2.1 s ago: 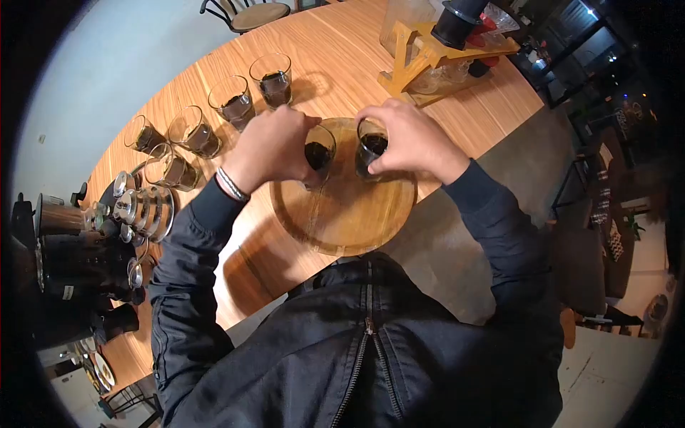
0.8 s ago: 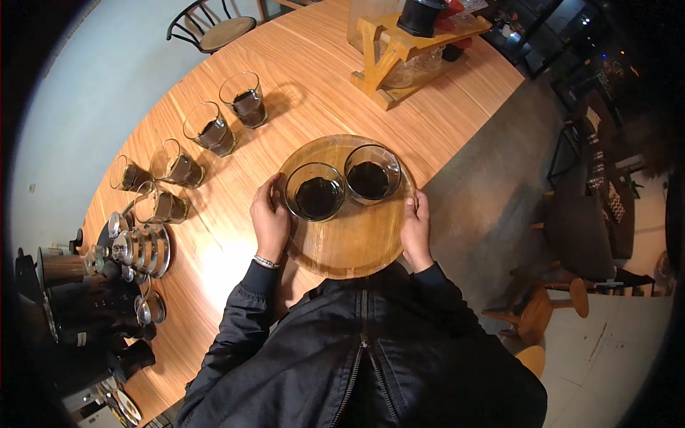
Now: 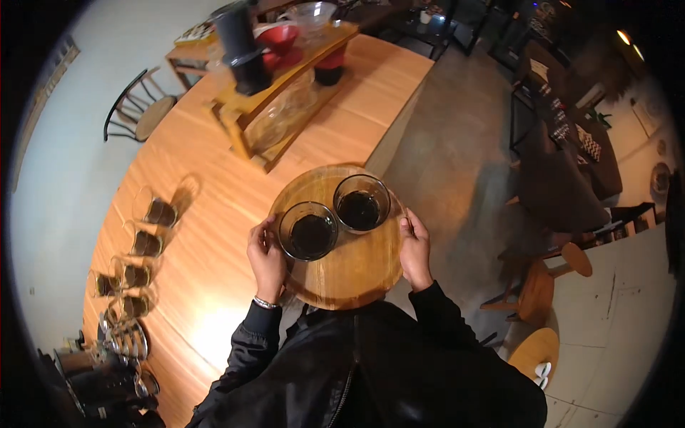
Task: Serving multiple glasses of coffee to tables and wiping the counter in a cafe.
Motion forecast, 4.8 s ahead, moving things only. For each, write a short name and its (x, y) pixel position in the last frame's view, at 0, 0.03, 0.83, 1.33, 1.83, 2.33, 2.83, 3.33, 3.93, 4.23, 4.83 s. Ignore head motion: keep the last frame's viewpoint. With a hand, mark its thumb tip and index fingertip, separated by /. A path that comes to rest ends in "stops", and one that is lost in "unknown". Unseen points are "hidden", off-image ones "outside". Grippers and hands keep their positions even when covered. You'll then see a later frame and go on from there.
round wooden tray: (337, 236) (346, 231) (462, 139) (480, 89) (475, 57) (460, 34) (442, 28) (429, 35) stops
glass of black coffee: (308, 231) (317, 225) (450, 125) (474, 79) (469, 49) (457, 30) (438, 27) (427, 35) (427, 41) (426, 36) (423, 32)
glass of black coffee: (361, 203) (369, 198) (481, 125) (495, 82) (483, 50) (467, 30) (445, 24) (435, 33) (434, 39) (432, 39) (430, 32)
left hand: (270, 230)/(273, 217) (278, 225)/(281, 213) (418, 120)/(419, 112) (451, 71)/(453, 68) (451, 46)/(452, 44) (441, 28)/(441, 26) (424, 27)/(425, 26) (412, 33)/(412, 33) (415, 36)/(415, 35) (418, 36)/(414, 32) (426, 30)/(417, 29)
right hand: (405, 216)/(403, 206) (412, 213)/(409, 203) (501, 147)/(496, 144) (507, 102)/(502, 101) (495, 63)/(491, 63) (477, 38)/(474, 39) (453, 28)/(451, 29) (441, 36)/(440, 38) (441, 44)/(441, 46) (436, 39)/(436, 36) (428, 31)/(429, 28)

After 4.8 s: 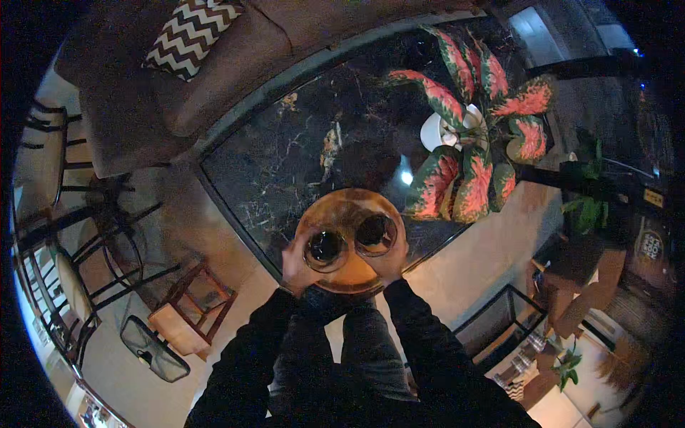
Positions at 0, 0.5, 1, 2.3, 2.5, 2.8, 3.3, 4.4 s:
round wooden tray: (350, 241) (350, 241) (350, 241) (350, 277) (317, 294) (270, 369) outside outside
glass of black coffee: (324, 249) (290, 139) (307, 119) (311, 97) (311, 97) (311, 97) hidden hidden
glass of black coffee: (375, 233) (353, 128) (352, 96) (346, 82) (346, 82) (346, 82) hidden hidden
left hand: (336, 258)/(315, 225) (303, 153)/(276, 122) (323, 132)/(297, 100) (309, 263)/(304, 255) (265, 284)/(265, 281) (235, 376)/(244, 374) outside outside
right hand: (355, 242)/(383, 214) (326, 139)/(365, 114) (331, 110)/(364, 84) (390, 256)/(398, 246) (362, 259)/(364, 246) (301, 335)/(288, 309) outside/(213, 426) outside

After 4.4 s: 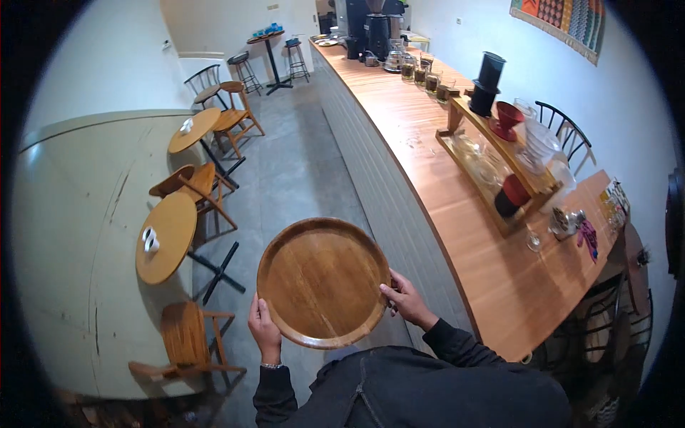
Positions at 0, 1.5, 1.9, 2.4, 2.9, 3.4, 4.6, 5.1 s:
round wooden tray: (323, 282) (386, 103) (386, 103) (386, 103) (386, 103) (386, 103) (367, 143) (345, 241)
glass of black coffee: (432, 80) (432, 80) (442, 90) (409, 71) (382, 81) (383, 82) (373, 134) (365, 229)
glass of black coffee: (444, 89) (444, 89) (452, 96) (425, 85) (394, 102) (396, 110) (365, 154) (335, 263)
left hand: (260, 299)/(261, 288) (412, 78)/(425, 61) (434, 88)/(449, 82) (400, 69)/(420, 63) (373, 80)/(393, 75) (381, 72)/(395, 72) (397, 123)/(393, 125) (402, 223)/(401, 220)
right hand: (382, 284)/(381, 266) (440, 105)/(469, 104) (446, 100)/(469, 102) (412, 87)/(439, 87) (378, 97)/(407, 95) (398, 105)/(420, 119) (354, 179)/(350, 188) (307, 285)/(301, 291)

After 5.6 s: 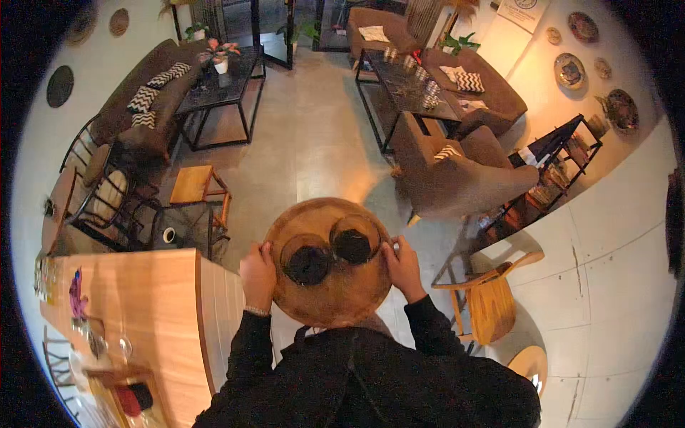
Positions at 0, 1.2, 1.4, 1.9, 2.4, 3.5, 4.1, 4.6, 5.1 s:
round wooden tray: (327, 262) (248, 73) (238, 72) (223, 79) (228, 94) stops
glass of black coffee: (306, 260) (240, 76) (231, 77) (223, 83) (232, 95) (225, 86) (200, 99) stops
glass of black coffee: (354, 240) (256, 62) (244, 63) (229, 72) (235, 86) (229, 78) (197, 87) (182, 98) (183, 98)
left hand: (266, 244)/(262, 253) (218, 84)/(217, 90) (213, 85)/(212, 92) (205, 92)/(205, 96) (216, 106)/(217, 108) (231, 84)/(219, 89) (206, 97)/(194, 104) stops
right hand: (383, 244)/(389, 244) (269, 60)/(273, 61) (255, 59)/(259, 60) (235, 69)/(237, 68) (238, 84)/(240, 84) (232, 82)/(226, 80) (199, 92)/(193, 87) (186, 102)/(179, 98) (187, 102)/(179, 99)

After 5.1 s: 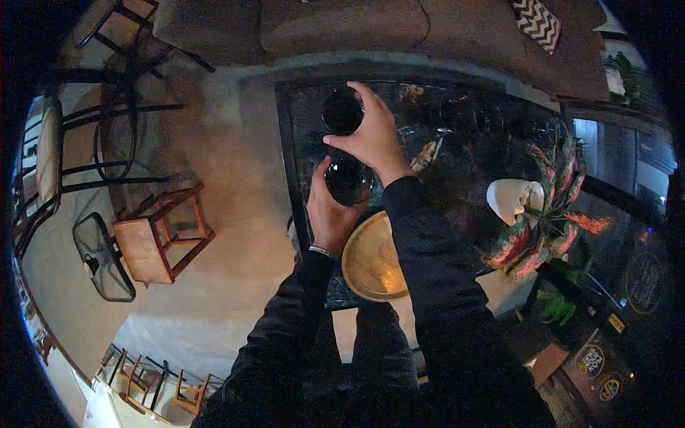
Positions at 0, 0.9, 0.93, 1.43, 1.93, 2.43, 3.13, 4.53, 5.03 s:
round wooden tray: (390, 255) (390, 256) (389, 257) (333, 338) (204, 408) (155, 416) (105, 387) (47, 327) (47, 327)
glass of black coffee: (349, 179) (335, 167) stops
left hand: (367, 195)/(326, 159) (346, 263)/(340, 253) (345, 263)/(339, 255) (283, 363)/(283, 354) (212, 425)/(209, 416) outside/(169, 422) (119, 402)/(119, 398) unknown
right hand: (330, 135)/(353, 83) (421, 261)/(443, 258) (424, 262)/(443, 257) (392, 314)/(393, 294) (193, 393)/(185, 375) (133, 403)/(130, 394) (91, 376)/(89, 370) unknown

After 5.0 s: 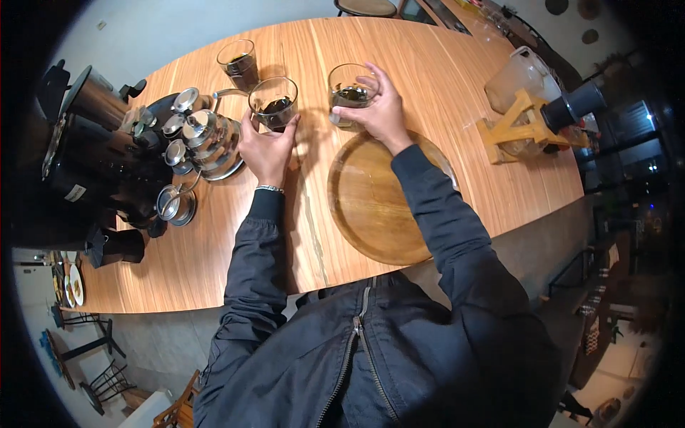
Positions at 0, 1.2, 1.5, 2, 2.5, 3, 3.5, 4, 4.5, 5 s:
round wooden tray: (393, 197) (395, 196) (400, 211) (475, 240) (546, 263) (576, 262) (595, 239) (604, 220) (607, 200) (599, 181)
glass of black coffee: (274, 106) (371, 177) (376, 191) (461, 220) (547, 245) (580, 250) (598, 230) (605, 208) (607, 192) (598, 176)
glass of black coffee: (352, 97) (427, 171) (429, 187) (499, 224) (563, 261) (588, 269) (605, 245) (610, 221) (612, 202) (604, 181)
left hand: (296, 115)/(249, 108) (331, 163)/(326, 152) (338, 178)/(342, 169) (432, 199)/(436, 198) (533, 222)/(538, 225) (573, 229)/(577, 234) (591, 214)/(595, 217) (596, 195)/(599, 197) (602, 182)/(604, 184) (593, 169)/(595, 169)
right hand: (336, 111)/(366, 63) (445, 192)/(448, 175) (452, 210)/(459, 195) (509, 245)/(513, 235) (557, 284)/(562, 279) (580, 287)/(583, 284) (601, 259)/(602, 257) (608, 236)/(610, 234) (611, 215)/(611, 214) (603, 189)/(603, 188)

